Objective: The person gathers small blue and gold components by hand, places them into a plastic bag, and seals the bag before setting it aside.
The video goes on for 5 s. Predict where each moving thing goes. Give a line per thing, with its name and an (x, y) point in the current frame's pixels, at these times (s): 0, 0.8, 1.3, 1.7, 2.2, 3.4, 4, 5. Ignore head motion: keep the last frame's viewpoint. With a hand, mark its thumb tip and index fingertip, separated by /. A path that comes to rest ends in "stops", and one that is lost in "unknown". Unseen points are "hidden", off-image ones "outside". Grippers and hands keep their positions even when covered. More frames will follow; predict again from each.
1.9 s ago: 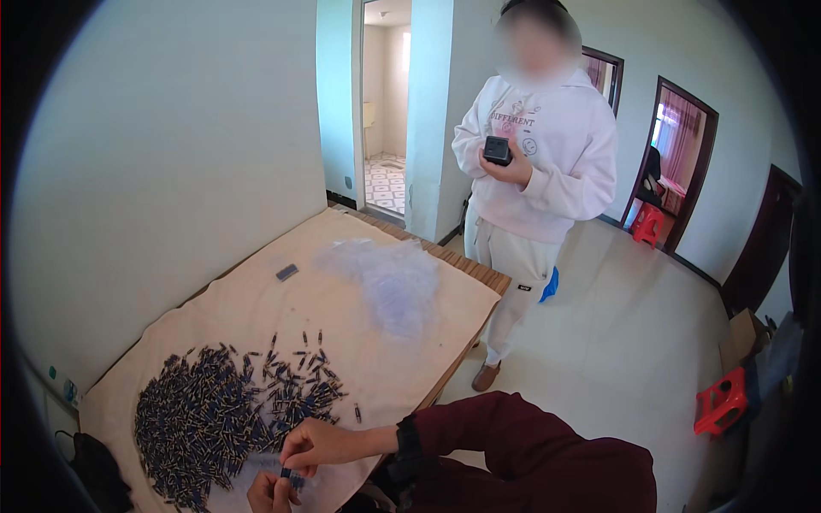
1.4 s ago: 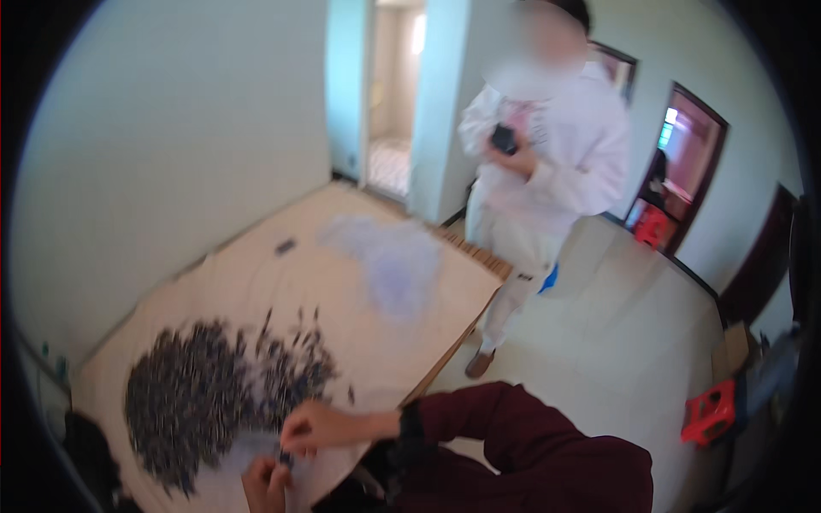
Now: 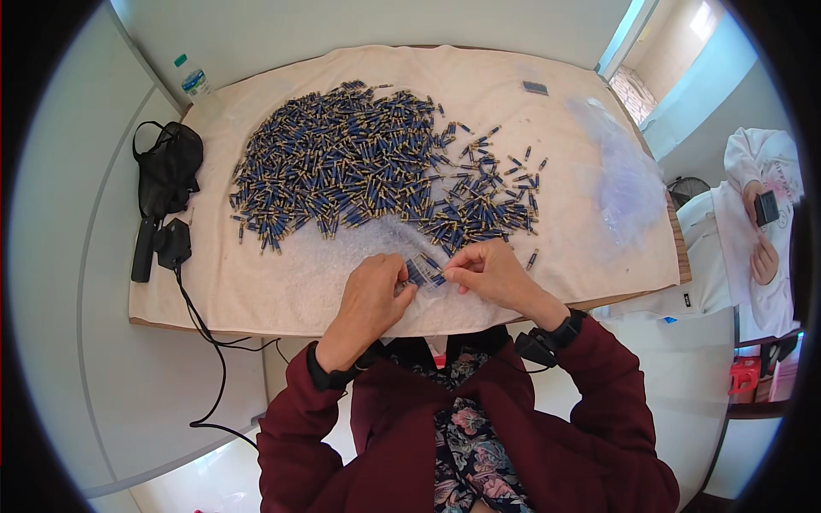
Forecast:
blue and gold component: hidden hidden hidden hidden (531, 233) (451, 294) (464, 287) (442, 287)
left hand: (411, 289)/(399, 280) (404, 283)/(398, 277) (415, 291)/(399, 278) (418, 293)/(399, 278) (416, 292)/(398, 278) (449, 307)/(448, 307) (425, 303)/(420, 302) (417, 294)/(407, 290)
right hand: (448, 273)/(447, 273) (441, 295)/(440, 281) (445, 273)/(446, 264) (431, 267)/(433, 254) (535, 240)/(532, 229) (456, 295)/(450, 289) (474, 284)/(469, 277) (448, 286)/(447, 282)

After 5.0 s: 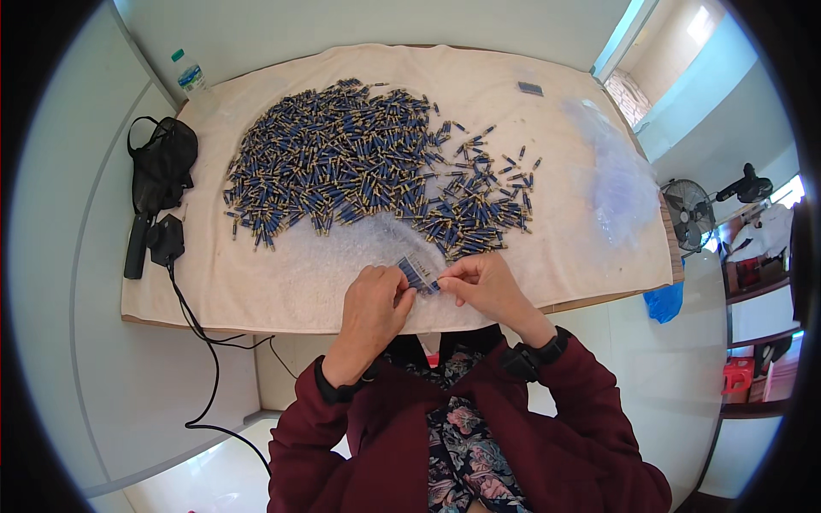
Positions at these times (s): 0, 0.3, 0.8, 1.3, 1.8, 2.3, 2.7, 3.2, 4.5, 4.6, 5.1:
small clear plastic bag of components: (417, 281) (414, 285) (408, 287) (409, 292) (414, 293) (412, 293) (414, 294) (413, 294) (412, 299) stops
left hand: (410, 293)/(400, 288) (408, 292)/(398, 288) (395, 272)/(405, 254) (393, 271)/(393, 257) (392, 275)/(389, 267) (393, 271)/(387, 261) (391, 270)/(387, 266) (388, 268)/(384, 262) (399, 280)/(393, 277) (400, 283)/(393, 280) (409, 281)/(408, 271)
right hand: (441, 284)/(440, 280) (433, 300)/(435, 283) (432, 276)/(433, 269) (433, 270)/(433, 264) (425, 271)/(431, 268) (425, 272)/(431, 271) (425, 271)/(429, 269) (423, 268)/(427, 266) (426, 272)/(424, 265) (425, 273)/(425, 266) (435, 282)/(439, 274)

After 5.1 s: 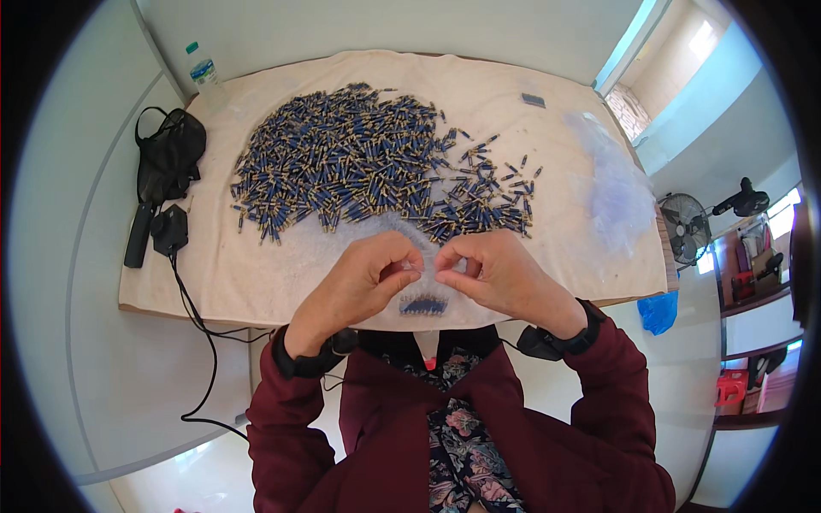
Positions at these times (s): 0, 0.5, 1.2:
small clear plastic bag of components: (423, 295) (526, 155) (545, 105)
left hand: (414, 279)/(414, 269) (366, 272)/(367, 256) (358, 287)/(356, 275)
right hand: (440, 280)/(444, 273) (546, 141)/(549, 144) (553, 89)/(554, 86)

